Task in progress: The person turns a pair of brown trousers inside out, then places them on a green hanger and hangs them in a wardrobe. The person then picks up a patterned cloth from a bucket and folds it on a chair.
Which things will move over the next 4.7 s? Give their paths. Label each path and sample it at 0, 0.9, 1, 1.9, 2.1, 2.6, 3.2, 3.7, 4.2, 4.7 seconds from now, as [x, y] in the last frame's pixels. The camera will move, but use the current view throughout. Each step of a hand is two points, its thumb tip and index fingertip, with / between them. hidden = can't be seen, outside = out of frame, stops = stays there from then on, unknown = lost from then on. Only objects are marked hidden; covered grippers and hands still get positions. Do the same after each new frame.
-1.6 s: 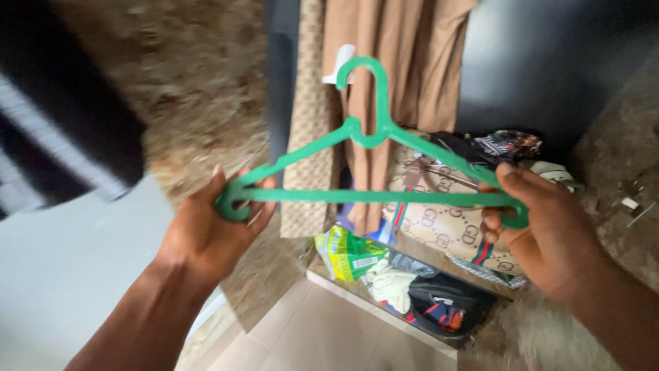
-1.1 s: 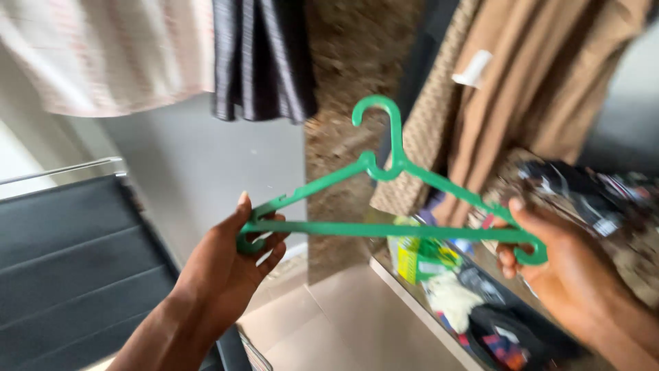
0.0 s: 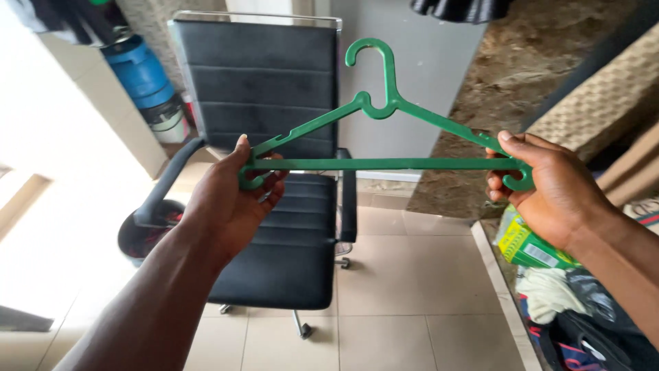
green plastic hanger: [381, 129] [139, 172] [136, 177] [243, 186] [254, 193] [265, 209] [265, 215] stops
left hand: [239, 141]/[265, 155] outside outside [161, 184]/[171, 190] [181, 191]/[188, 197] [207, 216]/[204, 225] [214, 210]/[214, 221] [181, 121]/[193, 131] [67, 59]/[90, 73] outside
right hand: [507, 135]/[499, 149] [240, 183]/[240, 177] [231, 188]/[233, 183] [302, 189]/[300, 186] [307, 200]/[305, 196] [308, 214]/[304, 210] [302, 219]/[309, 213] [261, 145]/[263, 145] [141, 65]/[145, 66] outside

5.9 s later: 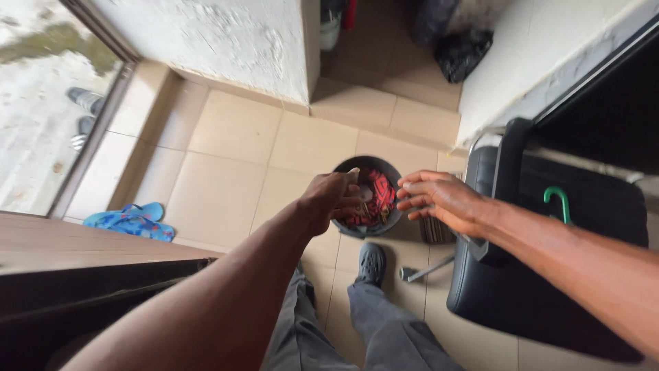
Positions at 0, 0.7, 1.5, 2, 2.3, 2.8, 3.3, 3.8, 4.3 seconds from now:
red, black and gold patterned cloth: [372, 199] [362, 190] [368, 183] [397, 137] [442, 93] [506, 49] [508, 232] outside outside
left hand: [355, 171]/[356, 181] [350, 208]/[343, 196] [364, 192]/[369, 187] [446, 65]/[451, 40] outside unknown
right hand: [407, 182]/[400, 183] [382, 179]/[377, 181] [383, 185]/[381, 180] [446, 57]/[431, 68] outside unknown

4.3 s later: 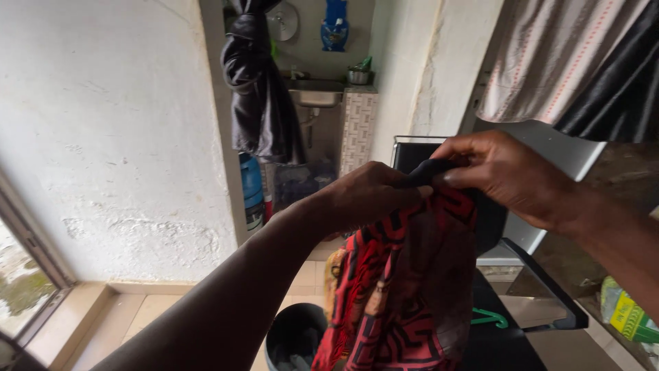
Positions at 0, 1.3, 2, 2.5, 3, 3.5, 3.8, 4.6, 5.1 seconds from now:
red, black and gold patterned cloth: [404, 278] [612, 234] [549, 181] [533, 193] [512, 185] [531, 203] [570, 207] [551, 204] [538, 206]
left hand: [431, 198]/[423, 208] [553, 195]/[530, 213] [562, 111]/[535, 118] [563, 118]/[546, 150] [549, 86]/[563, 120] [493, 130]/[462, 136] [585, 162]/[564, 176] [561, 111]/[562, 134] [530, 120]/[522, 135]
right hand: [440, 178]/[429, 173] outside/[637, 126] [631, 98]/[607, 93] [567, 128]/[549, 119] [536, 184]/[530, 167] [588, 122]/[569, 127] [580, 126]/[571, 132] [563, 152]/[554, 154] [570, 131]/[566, 133]

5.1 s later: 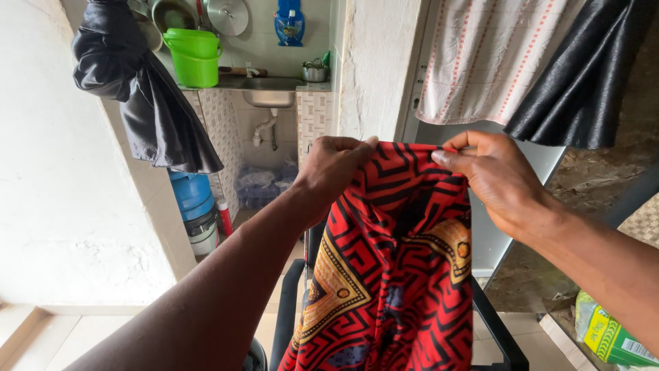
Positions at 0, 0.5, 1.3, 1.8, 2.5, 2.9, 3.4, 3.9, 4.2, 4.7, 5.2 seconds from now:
red, black and gold patterned cloth: [391, 263] [405, 276] [409, 261] [387, 262] [381, 272] [383, 265] [407, 268] [369, 259] [384, 262] [404, 272] [380, 277]
left hand: [374, 142]/[378, 161] [417, 181]/[407, 191] [408, 133]/[403, 156] [384, 139]/[389, 161] [404, 145]/[405, 168] [375, 158]/[375, 174] [404, 158]/[401, 178] [393, 134]/[390, 168] [377, 156]/[368, 159] [418, 176]/[408, 191] [413, 157]/[407, 170]
right hand: [436, 156]/[434, 157] [439, 136]/[429, 149] [439, 153]/[434, 170] [437, 182]/[432, 184] [407, 194]/[424, 216] [452, 170]/[445, 176] [447, 169]/[441, 174] [417, 214]/[419, 232] [439, 170]/[430, 184] [449, 168]/[446, 195] [419, 222]/[406, 196]

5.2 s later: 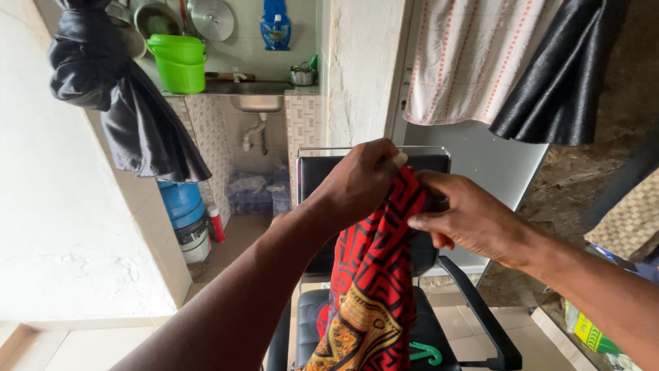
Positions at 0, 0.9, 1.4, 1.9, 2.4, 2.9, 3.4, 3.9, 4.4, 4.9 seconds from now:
red, black and gold patterned cloth: [373, 278] [377, 268] [360, 277] [363, 278] [376, 270] [387, 263] [373, 266] [385, 275] [369, 268] [379, 268]
left hand: [402, 158]/[396, 170] [364, 156]/[370, 164] [342, 174]/[350, 173] [372, 165]/[381, 170] [357, 193]/[363, 194] [400, 156]/[393, 171] [403, 167]/[359, 175] [358, 179]/[370, 182] [375, 151]/[388, 160] [374, 151]/[383, 164]
right hand: [410, 222]/[397, 196] [434, 230]/[412, 217] [429, 229]/[419, 217] [410, 215]/[422, 219] [437, 175]/[440, 189] [431, 179]/[431, 191] [437, 163]/[424, 181] [447, 174]/[435, 195] [422, 189]/[416, 196] [420, 242]/[407, 232]

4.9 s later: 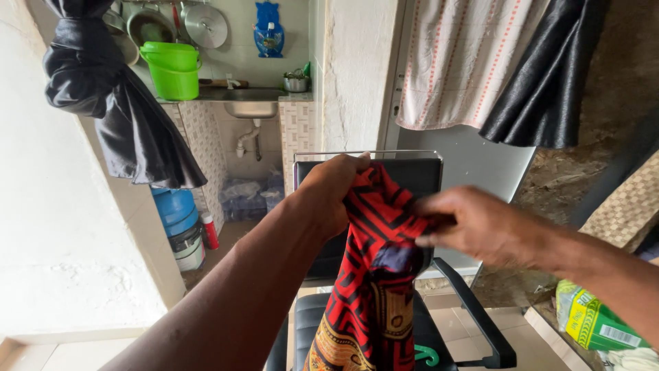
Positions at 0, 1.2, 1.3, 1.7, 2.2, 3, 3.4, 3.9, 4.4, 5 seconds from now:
red, black and gold patterned cloth: [376, 270] [393, 273] [395, 274] [389, 271] [379, 264] [387, 270] [371, 273] [397, 286] [390, 277] [379, 275]
left hand: [369, 157]/[378, 170] [409, 176]/[399, 185] [400, 169]/[388, 188] [423, 192]/[415, 204] [384, 140]/[396, 152] [394, 148]/[406, 173] [362, 150]/[373, 173] [415, 200]/[407, 206] [388, 181]/[381, 186] [378, 187]/[375, 191]
right hand: [415, 244]/[403, 235] [445, 213]/[439, 203] [448, 204]/[448, 196] [449, 196]/[446, 185] [440, 202]/[437, 203] [443, 159]/[445, 173] [428, 235]/[428, 233] [432, 217]/[440, 213] [450, 217]/[457, 215] [434, 229]/[433, 229]

